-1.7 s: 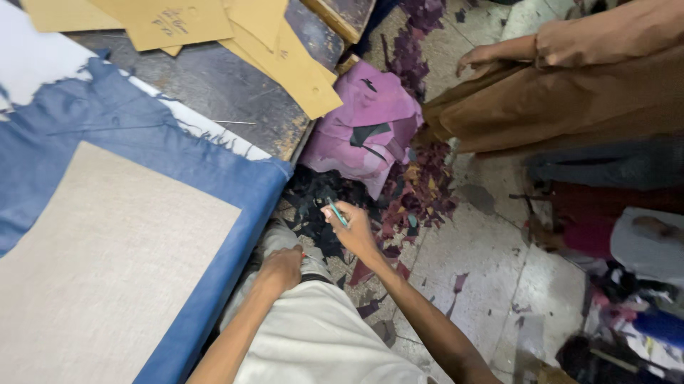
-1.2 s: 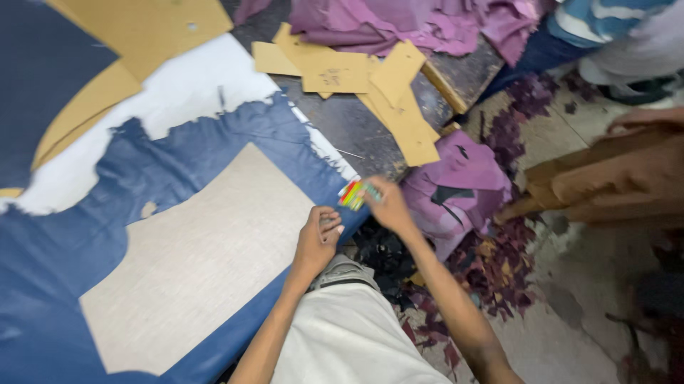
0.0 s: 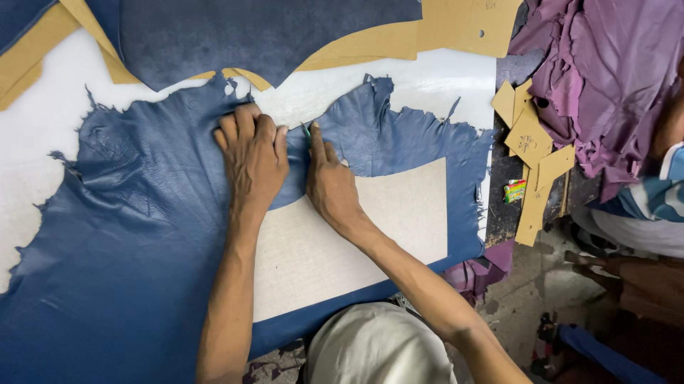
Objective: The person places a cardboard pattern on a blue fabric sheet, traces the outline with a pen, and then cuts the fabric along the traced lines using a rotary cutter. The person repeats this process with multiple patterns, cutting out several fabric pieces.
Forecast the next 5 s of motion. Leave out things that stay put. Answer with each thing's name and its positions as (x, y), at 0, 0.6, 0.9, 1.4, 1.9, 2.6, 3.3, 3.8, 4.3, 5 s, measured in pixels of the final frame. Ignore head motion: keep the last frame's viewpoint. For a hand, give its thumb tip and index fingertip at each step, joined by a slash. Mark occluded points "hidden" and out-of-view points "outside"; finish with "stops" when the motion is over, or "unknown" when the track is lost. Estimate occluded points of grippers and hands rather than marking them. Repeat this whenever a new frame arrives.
teal cutter knife: (308, 133) (461, 174) (485, 151) (466, 189) (394, 202) (475, 234) (459, 189) (455, 189) (490, 209) (537, 234)
ragged blue leather piece: (385, 133) (385, 133) (388, 133) (355, 208) (335, 214) (356, 204) (356, 205) (355, 204) (353, 218) (347, 213)
left hand: (286, 129)/(271, 132) (260, 120)/(254, 123) (357, 141)/(337, 132) (318, 231)/(305, 231) (288, 234)/(282, 238) (392, 263)/(373, 220) (334, 247)/(325, 217) (333, 244)/(319, 213) (452, 235)/(444, 201) (355, 236)/(342, 208)
right hand: (317, 162)/(319, 124) (457, 187)/(452, 179) (467, 155)/(497, 158) (457, 208)/(467, 196) (397, 186)/(401, 195) (463, 218)/(455, 229) (443, 191)/(442, 192) (447, 190)/(453, 194) (492, 213)/(493, 208) (521, 236)/(543, 230)

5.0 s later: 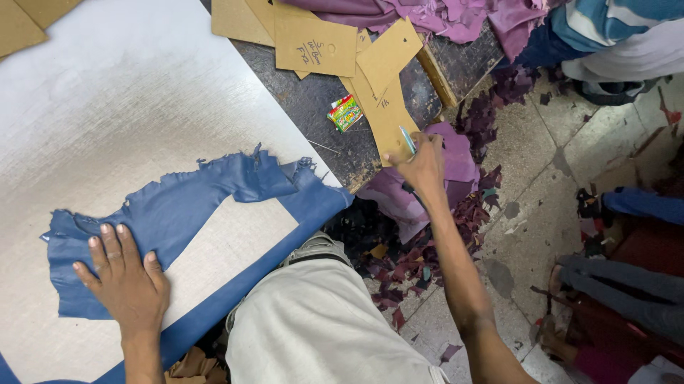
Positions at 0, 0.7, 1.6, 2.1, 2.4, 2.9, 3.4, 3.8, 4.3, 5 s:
teal cutter knife: (408, 141) (435, 83) (429, 178) (438, 145) (503, 157) (360, 226) (253, 192) (243, 171) (238, 170) (184, 166)
ragged blue leather piece: (160, 224) (153, 222) (148, 212) (148, 212) (148, 212) (148, 212) (148, 212) (148, 212) (148, 212) (148, 221)
long rectangular cardboard pattern: (385, 112) (385, 112) (381, 108) (380, 111) (453, 94) (384, 126) (139, 264) (136, 244) (133, 245) (82, 60)
short rectangular cardboard pattern: (388, 57) (410, 54) (290, 44) stops
left hand: (148, 253)/(122, 229) (137, 271)/(106, 251) (335, 209)/(334, 187) (360, 210)/(366, 188) (360, 207)/(367, 183) (336, 211)/(325, 185) (95, 312)/(66, 295) (103, 309)/(64, 297) (120, 305)/(69, 297) (87, 268)/(81, 276)
right hand: (389, 153)/(416, 133) (419, 50)/(419, 49) (417, 156)/(415, 155) (418, 128)/(421, 127) (502, 133)/(501, 131) (347, 215)/(348, 203) (229, 205)/(233, 192) (222, 182)/(226, 176) (215, 184)/(231, 177) (179, 199)/(189, 165)

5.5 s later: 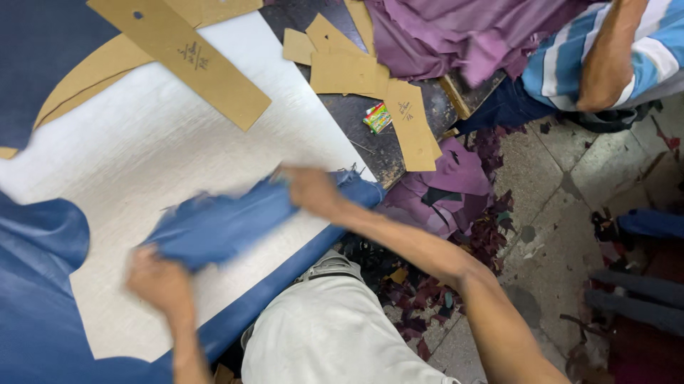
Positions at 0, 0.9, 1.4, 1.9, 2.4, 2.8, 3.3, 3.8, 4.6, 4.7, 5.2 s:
teal cutter knife: (278, 176) (329, 169) (259, 166) (292, 125) (261, 79) (312, 122) (288, 153) (228, 191) (164, 250) (164, 249) (258, 187)
ragged blue leather piece: (224, 224) (221, 234) (214, 224) (235, 219) (237, 209) (224, 231) (186, 211) stops
long rectangular cardboard pattern: (187, 51) (187, 51) (187, 51) (187, 51) (233, 100) (211, 169) (195, 240) (196, 238) (183, 233) (183, 232) (190, 237)
left hand: (171, 241)/(183, 242) (127, 269)/(138, 284) (138, 284)/(121, 282) (330, 196)/(292, 159) (210, 260)/(181, 239) (191, 288)/(168, 265) (189, 291)/(168, 265) (205, 288)/(179, 264) (253, 259)/(225, 242) (255, 258)/(226, 242) (207, 284)/(181, 265)
right hand: (283, 182)/(270, 180) (326, 165)/(317, 160) (253, 188)/(264, 168) (282, 127)/(293, 124) (244, 114)/(264, 79) (283, 119)/(289, 118) (270, 167)/(274, 164) (218, 191)/(205, 190) (175, 239)/(161, 241) (174, 240)/(161, 240) (251, 189)/(238, 192)

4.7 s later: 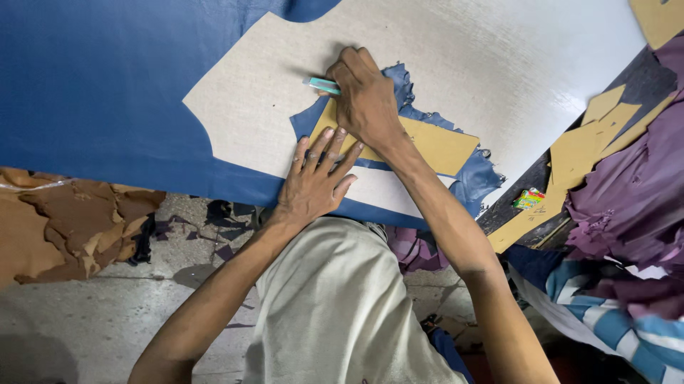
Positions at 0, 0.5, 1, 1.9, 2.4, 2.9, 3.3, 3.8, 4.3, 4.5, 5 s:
teal cutter knife: (323, 85) (447, 157) (443, 184) (445, 185) (452, 188) (452, 111) (437, 123) (448, 128) (468, 149) (462, 152) (494, 143)
long rectangular cardboard pattern: (401, 140) (412, 162) (406, 161) (411, 162) (407, 157) (421, 167) (422, 169) (412, 159) (399, 156) (393, 147) (399, 156)
left hand: (356, 179)/(361, 144) (312, 154)/(322, 122) (295, 149)/(318, 104) (293, 147)/(313, 107) (271, 135)/(297, 100) unknown
right hand: (336, 89)/(334, 80) (438, 149)/(435, 142) (425, 174)/(446, 165) (430, 174)/(445, 164) (440, 170)/(444, 167) (424, 124)/(463, 108) (430, 126)/(455, 111) (438, 136)/(450, 132) (452, 147)/(465, 140) (457, 146)/(460, 144) (487, 134)/(486, 139)

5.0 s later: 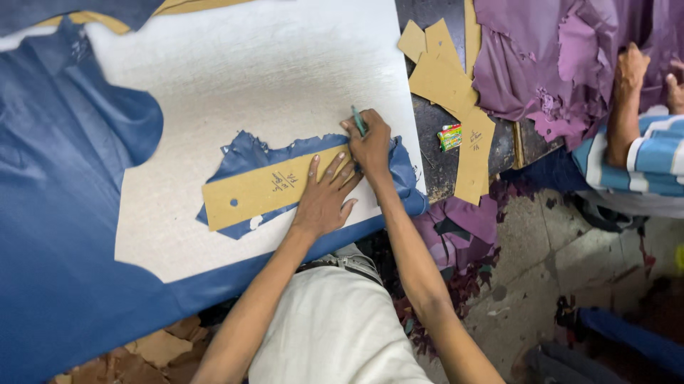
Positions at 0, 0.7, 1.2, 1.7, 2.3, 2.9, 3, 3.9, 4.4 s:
teal cutter knife: (359, 122) (370, 172) (371, 169) (376, 167) (369, 152) (360, 137) (374, 149) (322, 236) (309, 231)
long rectangular cardboard pattern: (280, 186) (282, 179) (288, 176) (289, 175) (305, 170) (284, 183) (283, 183) (289, 180) (295, 179)
left hand: (353, 201)/(355, 174) (223, 234)/(223, 224) (219, 235)/(219, 224) (224, 235)/(225, 223) (305, 224)/(269, 193) (291, 219)/(276, 180) (289, 219)/(276, 179) (248, 190)/(287, 172) (274, 179)/(278, 166)
right hand: (347, 121)/(352, 125) (356, 173)/(358, 161) (354, 174)/(357, 164) (358, 171)/(361, 162) (235, 193)/(211, 174) (378, 143)/(363, 130) (374, 150)/(366, 139) (320, 236)/(321, 221) (210, 214)/(208, 199)

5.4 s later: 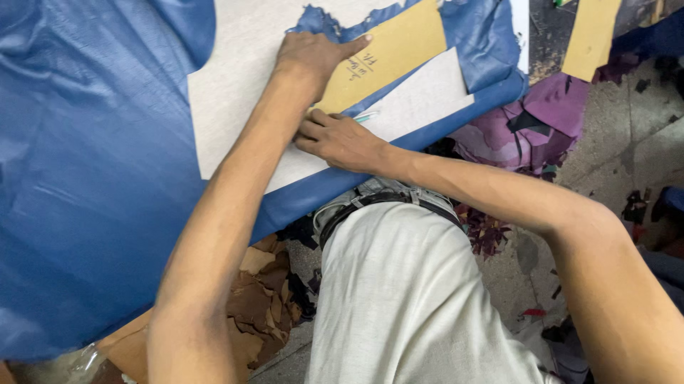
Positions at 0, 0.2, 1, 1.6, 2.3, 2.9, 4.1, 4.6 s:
teal cutter knife: (363, 118) (387, 93) outside outside (474, 90) (531, 111) hidden (546, 83)
ragged blue leather piece: (326, 23) (326, 23) (326, 23) (326, 23) (326, 23) (326, 23) hidden outside
long rectangular cardboard pattern: (369, 62) (365, 67) (382, 82) (382, 117) (376, 103) (354, 90) hidden hidden
rectangular blue leather strip: hidden hidden (380, 63) (366, 57) (387, 129) (439, 88) hidden hidden
thin blue leather offcut: hidden hidden (351, 107) (351, 107) (351, 107) (351, 107) (326, 127) (359, 112)
small triangular blue leather offcut: hidden hidden (275, 119) (275, 119) (275, 119) (275, 119) (275, 119) (341, 134)
left hand: (332, 67)/(370, 35) (325, 71)/(362, 42) (351, 112)/(352, 85) (300, 93)/(284, 82) (346, 182)/(343, 161) (318, 149)/(289, 139) (331, 133)/(328, 123) (380, 111)/(383, 100)
right hand: (327, 149)/(301, 139) (353, 128)/(323, 121) outside (417, 26)/(427, 12) (457, 92)/(463, 78) (540, 75)/(524, 94) unknown

